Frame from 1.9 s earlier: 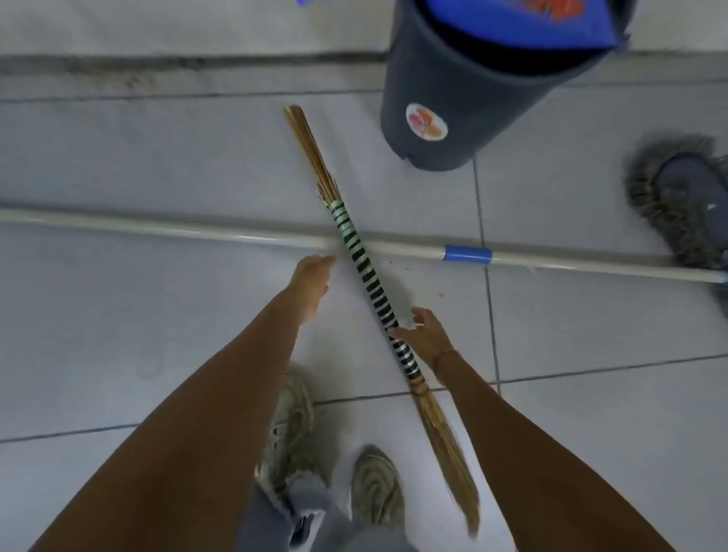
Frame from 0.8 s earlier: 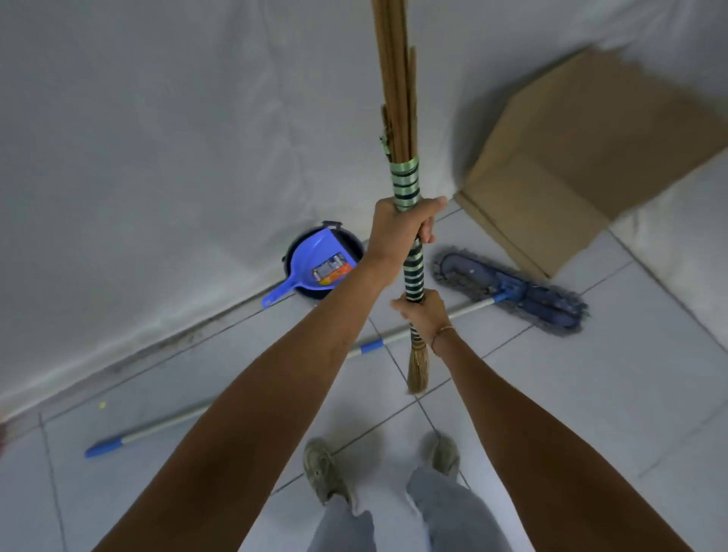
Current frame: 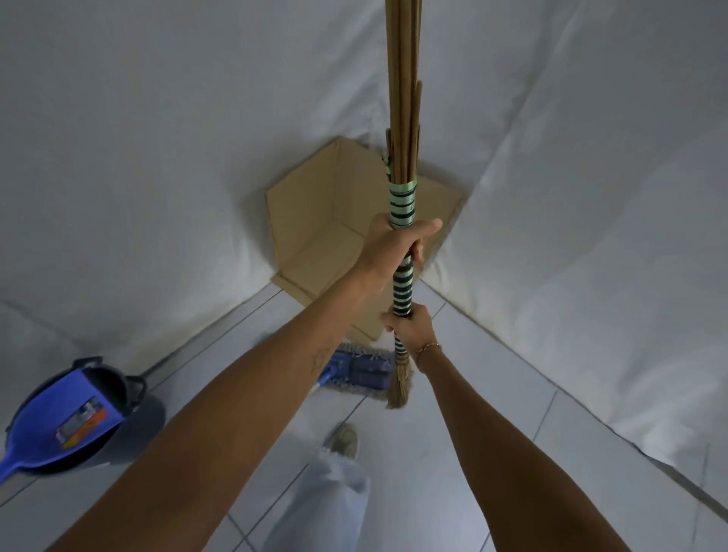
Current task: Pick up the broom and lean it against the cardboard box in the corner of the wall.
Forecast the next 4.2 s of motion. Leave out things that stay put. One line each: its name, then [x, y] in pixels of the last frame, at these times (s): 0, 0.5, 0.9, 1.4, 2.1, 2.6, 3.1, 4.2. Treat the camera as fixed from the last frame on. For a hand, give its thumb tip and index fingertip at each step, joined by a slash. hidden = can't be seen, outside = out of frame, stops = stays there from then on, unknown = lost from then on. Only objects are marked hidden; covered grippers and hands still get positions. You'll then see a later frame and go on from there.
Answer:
straw broom with striped handle: [403, 279] [439, 180] [440, 137] [430, 107] [358, 144] [338, 165] [335, 172] [334, 179]
left hand: [436, 227]/[416, 249] [476, 111]/[463, 122] [473, 74]/[467, 82] [467, 37]/[467, 45] [371, 78]/[372, 89] [343, 113]/[343, 122] [342, 122]/[336, 129] [395, 138]/[381, 140]
right hand: [383, 318]/[389, 323] [424, 211]/[433, 216] [432, 162]/[444, 164] [431, 124]/[441, 126] [363, 145]/[369, 148] [340, 160]/[342, 162] [338, 163]/[339, 165] [405, 142]/[396, 134]

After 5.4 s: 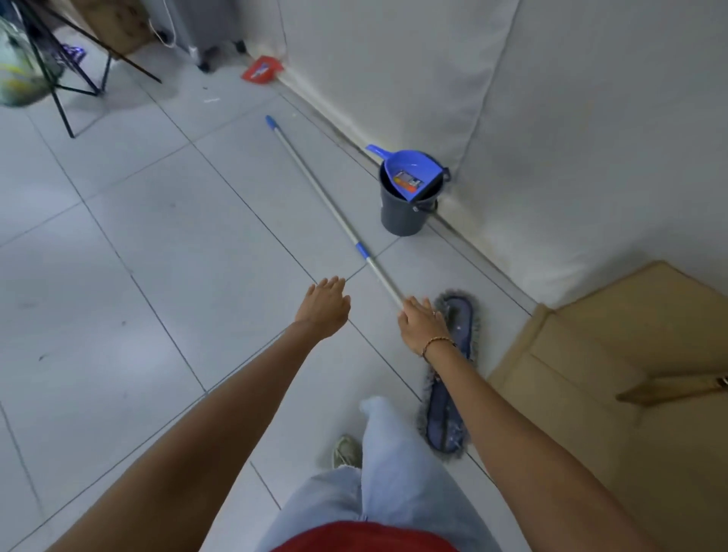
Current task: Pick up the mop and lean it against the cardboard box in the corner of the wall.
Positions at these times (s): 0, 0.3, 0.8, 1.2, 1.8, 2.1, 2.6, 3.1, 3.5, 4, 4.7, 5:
blue flat mop with white pole: [363, 250] [363, 250] [363, 250] [363, 250] [363, 250] [360, 248] [368, 198] [451, 189] [499, 230] [551, 249] outside outside
left hand: [345, 295]/[340, 281] [314, 226]/[312, 215] [296, 110]/[296, 106] [286, 97]/[286, 100] [327, 195]/[327, 199] [333, 200]/[332, 202] [349, 132]/[342, 131] [453, 101]/[452, 101] [522, 135]/[517, 155] [670, 151]/[618, 141] outside outside
right hand: [403, 311]/[404, 308] [372, 234]/[374, 243] [345, 130]/[347, 139] [326, 128]/[330, 137] [340, 231]/[356, 229] [347, 236]/[355, 241] [362, 202]/[366, 207] [438, 185]/[440, 199] [477, 216]/[478, 231] [535, 231]/[529, 237] [720, 262]/[711, 269] outside

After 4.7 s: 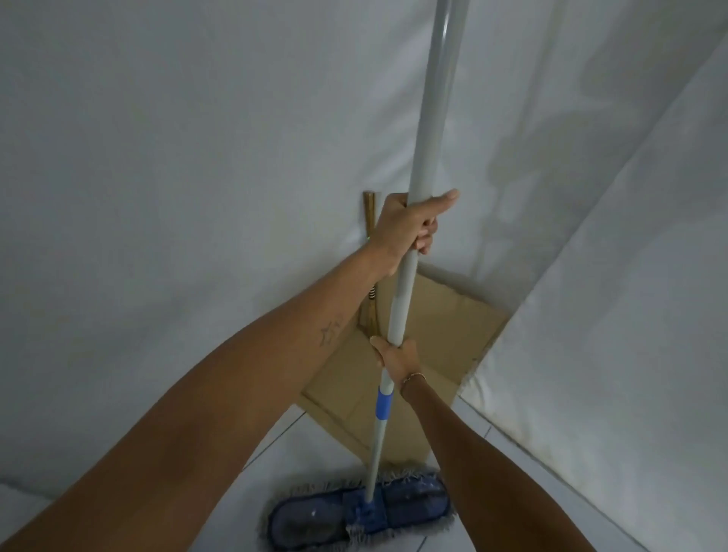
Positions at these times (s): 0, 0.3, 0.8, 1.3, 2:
blue flat mop with white pole: [397, 324] [403, 285] [390, 233] [349, 215] [330, 232]
left hand: [456, 201]/[424, 227] [471, 151]/[447, 170] [459, 73]/[444, 106] [378, 76]/[373, 104] [334, 128]/[333, 137]
right hand: [373, 342]/[384, 354] [386, 296]/[397, 304] [388, 241]/[398, 246] [348, 222]/[354, 225] [328, 237]/[336, 237]

